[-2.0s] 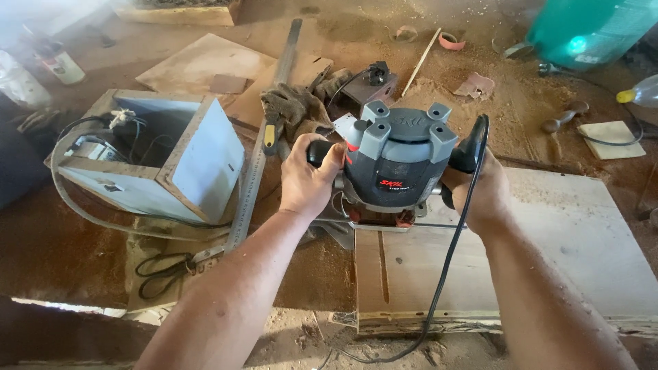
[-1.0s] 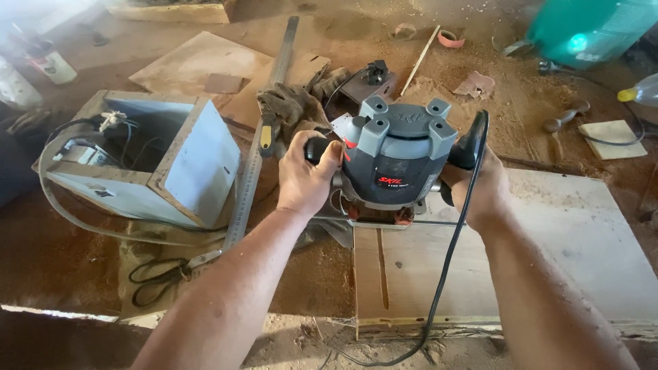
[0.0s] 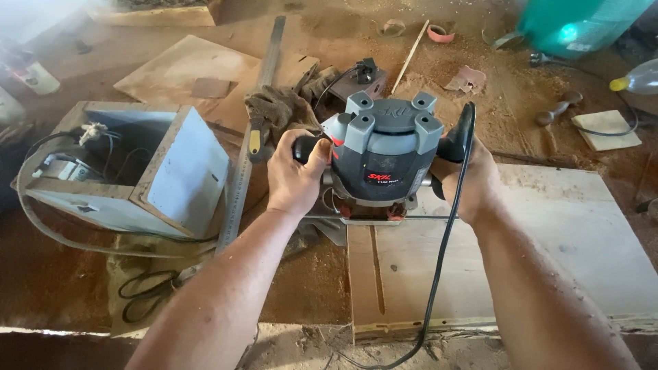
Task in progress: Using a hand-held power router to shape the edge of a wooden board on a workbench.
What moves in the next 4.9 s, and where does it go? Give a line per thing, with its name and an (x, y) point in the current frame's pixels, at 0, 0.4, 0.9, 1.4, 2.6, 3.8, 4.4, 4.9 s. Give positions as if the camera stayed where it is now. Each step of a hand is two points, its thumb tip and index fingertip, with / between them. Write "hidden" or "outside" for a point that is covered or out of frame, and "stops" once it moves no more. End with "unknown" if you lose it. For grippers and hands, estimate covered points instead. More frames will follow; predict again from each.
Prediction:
gray and black Skil power router: (383, 158) (384, 155) (382, 154) (378, 148) (376, 145) (383, 133) (381, 130) (386, 140)
left hand: (335, 142)/(321, 142) (330, 139)/(317, 143) (329, 136)/(317, 139) (334, 133)/(322, 135) (333, 127)/(323, 130) (304, 134)/(302, 135) (307, 130)/(307, 126) (324, 122)/(315, 127)
right hand: (423, 162)/(432, 150) (422, 158)/(430, 149) (425, 161)/(430, 147) (421, 152)/(432, 144) (421, 145)/(430, 136) (411, 135)/(432, 109) (411, 136)/(437, 109) (423, 138)/(432, 128)

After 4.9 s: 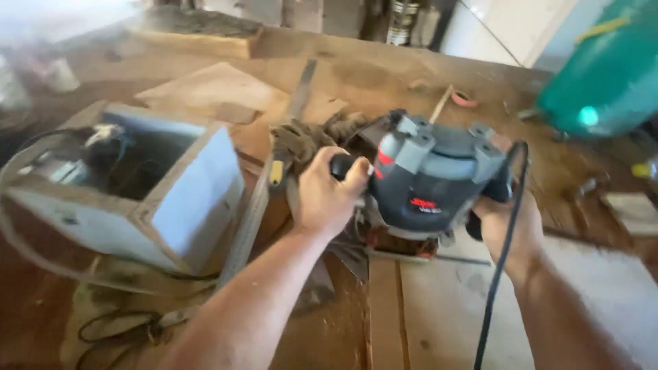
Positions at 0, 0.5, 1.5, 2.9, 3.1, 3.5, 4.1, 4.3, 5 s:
gray and black Skil power router: (427, 185) (422, 177) (416, 174) (416, 173) (415, 173) (415, 172) (417, 173) (417, 174) (424, 184)
left hand: (366, 155)/(351, 160) (370, 152)/(352, 152) (369, 151)/(354, 157) (366, 152)/(353, 158) (367, 150)/(352, 155) (367, 150)/(352, 155) (369, 148)/(353, 151) (367, 147)/(351, 149) (379, 161)/(360, 160)

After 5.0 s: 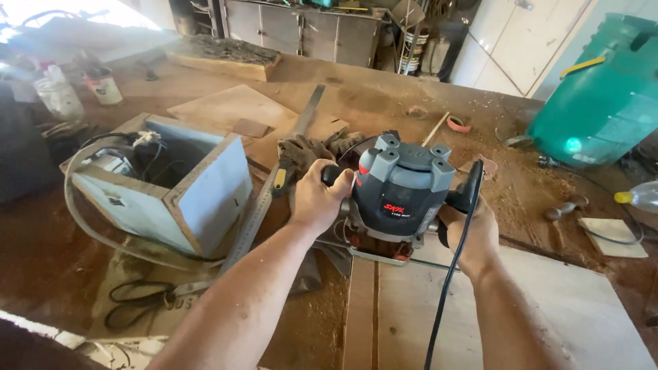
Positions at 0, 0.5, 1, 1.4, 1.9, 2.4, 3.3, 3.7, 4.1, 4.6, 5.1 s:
gray and black Skil power router: (399, 195) (399, 203) (400, 213) (400, 221) (400, 234) (401, 255) (404, 290) (404, 308) (406, 333) (408, 348) (408, 358)
left hand: (360, 173)/(347, 173) (358, 182)/(345, 181) (359, 191)/(346, 188) (356, 198)/(345, 197) (353, 210)/(343, 212) (356, 233)/(341, 235) (344, 266)/(331, 258) (349, 287)/(333, 277) (342, 303)/(327, 288) (335, 313)/(319, 302) (340, 331)/(321, 314)
right hand: (440, 205)/(443, 203) (440, 215)/(441, 209) (439, 219)/(442, 211) (430, 223)/(436, 221) (427, 233)/(434, 235) (443, 259)/(455, 263) (443, 298)/(458, 294) (438, 312)/(456, 311) (444, 332)/(461, 335) (453, 356)/(466, 353) (458, 368)/(467, 357)

